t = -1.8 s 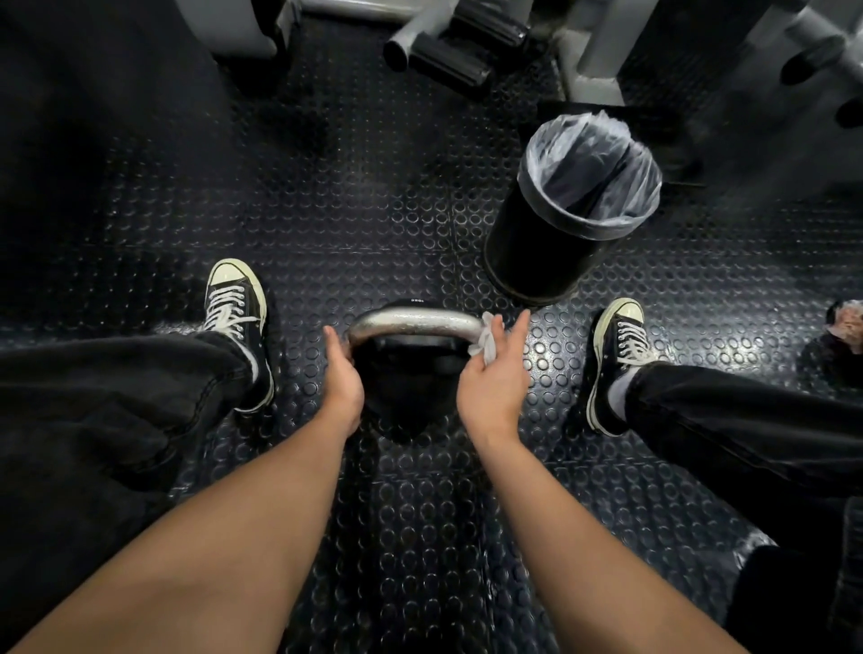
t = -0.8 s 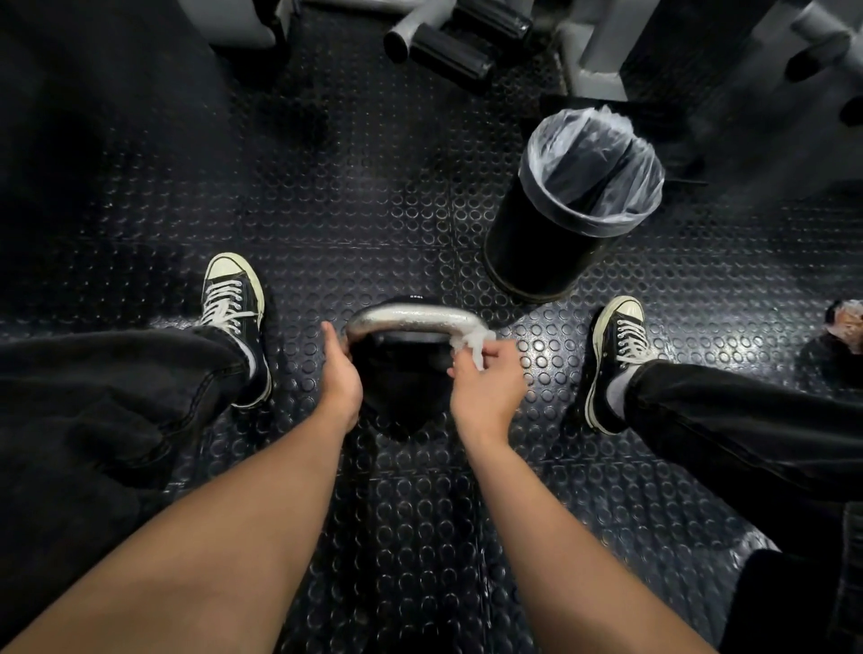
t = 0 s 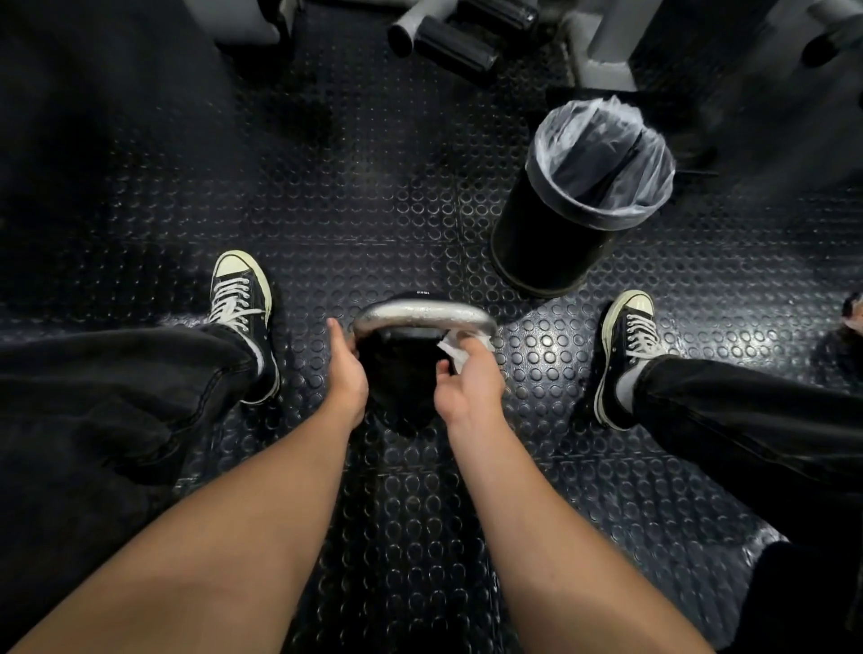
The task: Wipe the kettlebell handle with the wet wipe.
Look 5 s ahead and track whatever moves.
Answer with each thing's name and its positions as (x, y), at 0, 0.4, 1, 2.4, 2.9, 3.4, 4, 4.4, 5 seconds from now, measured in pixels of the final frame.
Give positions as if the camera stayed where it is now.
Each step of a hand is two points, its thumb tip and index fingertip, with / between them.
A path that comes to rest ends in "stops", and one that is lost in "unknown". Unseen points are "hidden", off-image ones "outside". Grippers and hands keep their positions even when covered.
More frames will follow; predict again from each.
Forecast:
white wet wipe: (460, 348) (462, 352) (467, 354) (556, 284) (500, 278) (521, 271) (533, 272) (500, 298) (491, 308)
right hand: (449, 342)/(457, 336) (455, 346)/(462, 338) (458, 348)/(468, 337) (556, 309)/(555, 257) (510, 283)/(505, 283) (529, 281)/(528, 233) (536, 274)/(516, 259) (496, 298)/(503, 287) (508, 303)/(472, 307)

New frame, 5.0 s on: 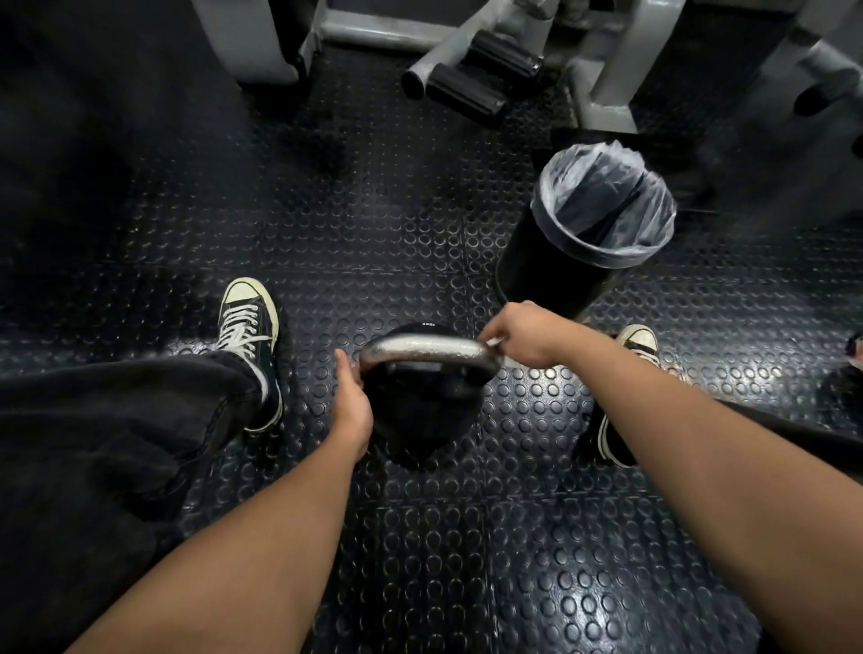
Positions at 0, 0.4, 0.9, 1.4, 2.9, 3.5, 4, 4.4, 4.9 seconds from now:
white wet wipe: (496, 342) (488, 341) (502, 351) (492, 344) (499, 348) (499, 361) (490, 360) (488, 374) (486, 373)
right hand: (513, 339)/(477, 341) (510, 339)/(476, 344) (519, 352)/(488, 344) (517, 347)/(479, 338) (511, 376)/(508, 337) (504, 388)/(507, 352) (487, 391)/(494, 353) (484, 400)/(492, 364) (489, 391)/(497, 363)

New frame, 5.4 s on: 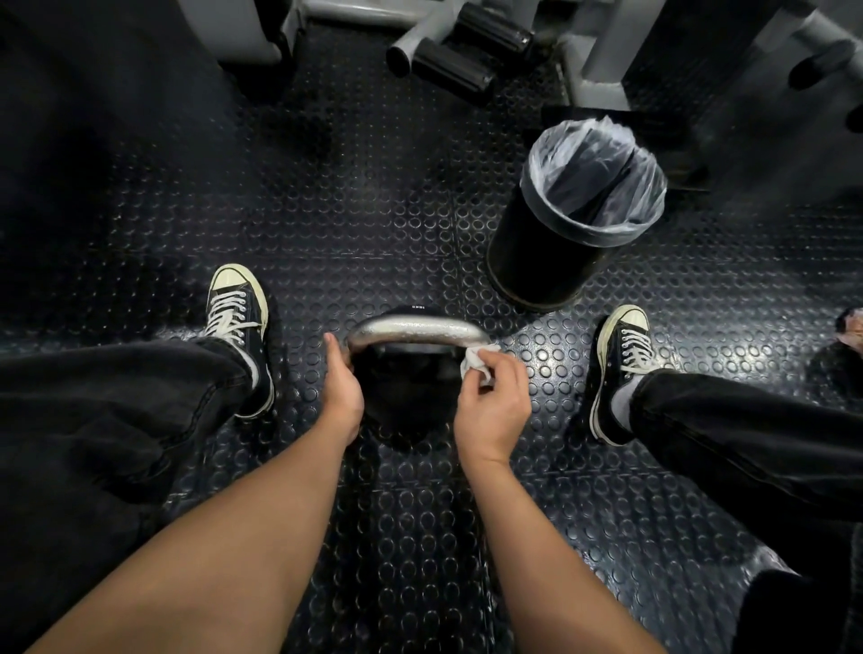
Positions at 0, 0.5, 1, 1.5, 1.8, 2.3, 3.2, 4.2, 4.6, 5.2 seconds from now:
white wet wipe: (476, 360) (461, 363) (457, 360) (455, 361) (455, 363) (451, 361) (451, 359) (492, 296) (471, 312) (470, 311)
right hand: (479, 370)/(478, 357) (469, 362)/(469, 360) (450, 363)/(458, 354) (449, 365)/(455, 356) (446, 364)/(455, 353) (445, 360)/(458, 351) (445, 362)/(458, 348) (511, 294)/(484, 281) (493, 303)/(457, 318) (500, 300)/(460, 320)

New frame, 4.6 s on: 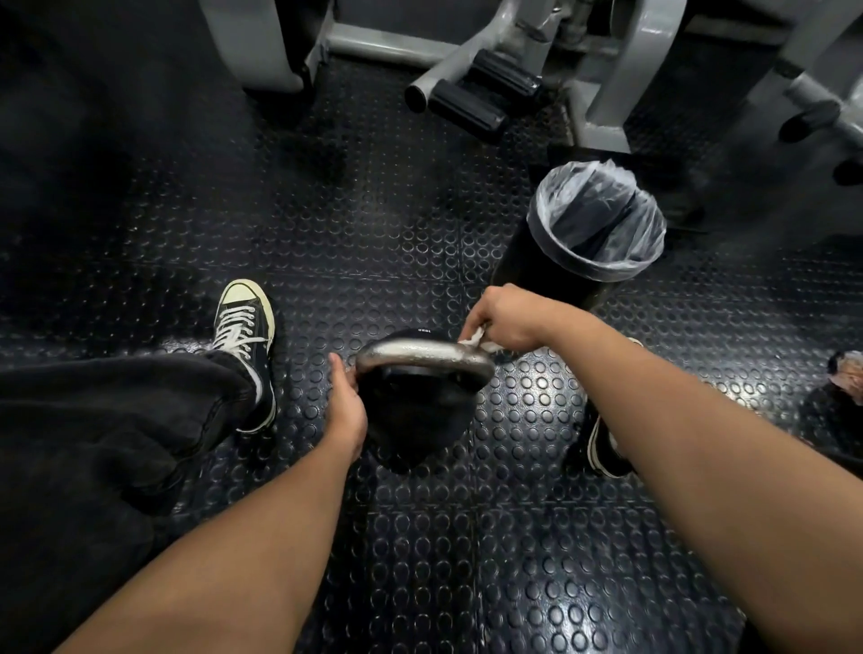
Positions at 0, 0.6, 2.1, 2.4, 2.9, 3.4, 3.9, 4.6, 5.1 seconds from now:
white wet wipe: (477, 338) (477, 338) (488, 357) (490, 362) (473, 366) (480, 365) (474, 374) (481, 371) (473, 384)
right hand: (499, 331)/(463, 343) (506, 328)/(466, 345) (509, 371)/(483, 351) (511, 381)/(487, 351) (486, 399)/(475, 362) (488, 395)/(487, 362) (481, 398)/(481, 367) (489, 388)/(484, 361) (478, 398)/(476, 383)

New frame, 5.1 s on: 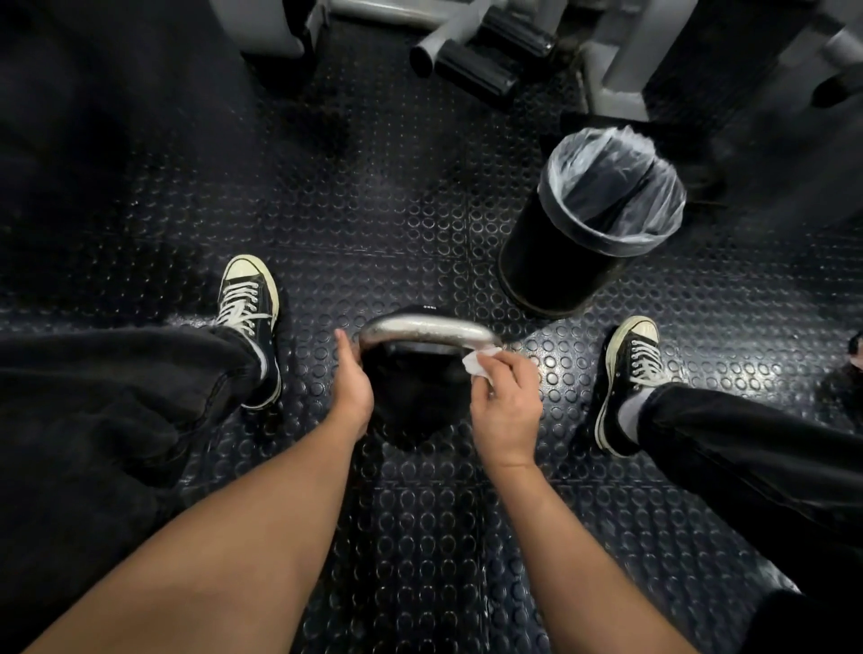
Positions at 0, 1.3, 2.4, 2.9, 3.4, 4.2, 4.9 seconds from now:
white wet wipe: (479, 361) (465, 361) (465, 361) (485, 365) (498, 288) (464, 310) (477, 316)
right hand: (484, 376)/(482, 360) (461, 368)/(472, 360) (457, 365)/(467, 352) (472, 368)/(482, 362) (515, 289)/(492, 274) (495, 293)/(454, 310) (496, 313)/(464, 316)

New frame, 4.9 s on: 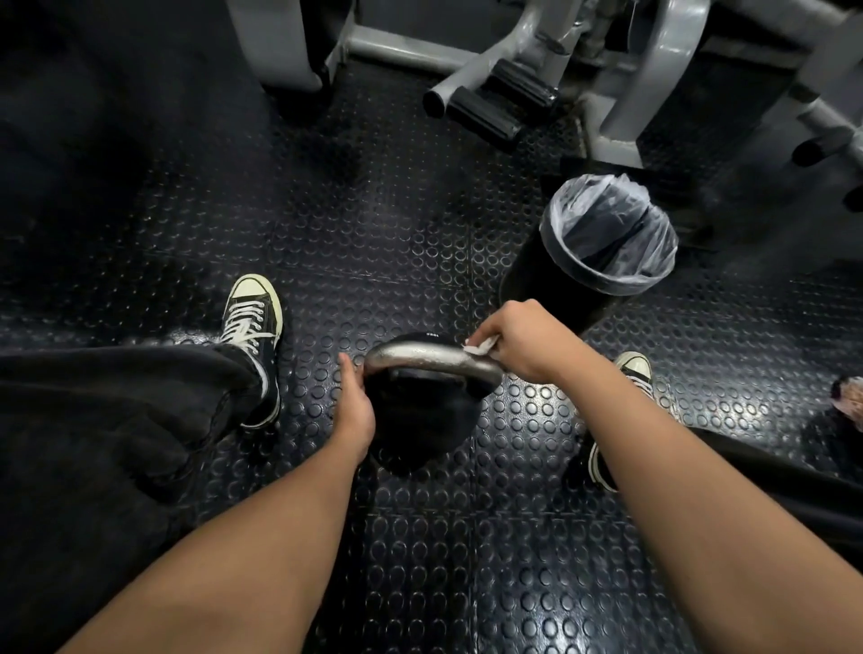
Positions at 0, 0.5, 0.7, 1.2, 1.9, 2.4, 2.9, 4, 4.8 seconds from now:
white wet wipe: (480, 347) (471, 347) (482, 355) (471, 360) (479, 370) (470, 366) (467, 380) (453, 382) (452, 381)
right hand: (499, 344)/(468, 346) (498, 344)/(461, 340) (500, 369)/(471, 348) (502, 398)/(474, 357) (498, 415)/(478, 370) (479, 403)/(467, 364) (481, 391)/(477, 371) (469, 382)/(467, 394) (472, 375)/(469, 392)

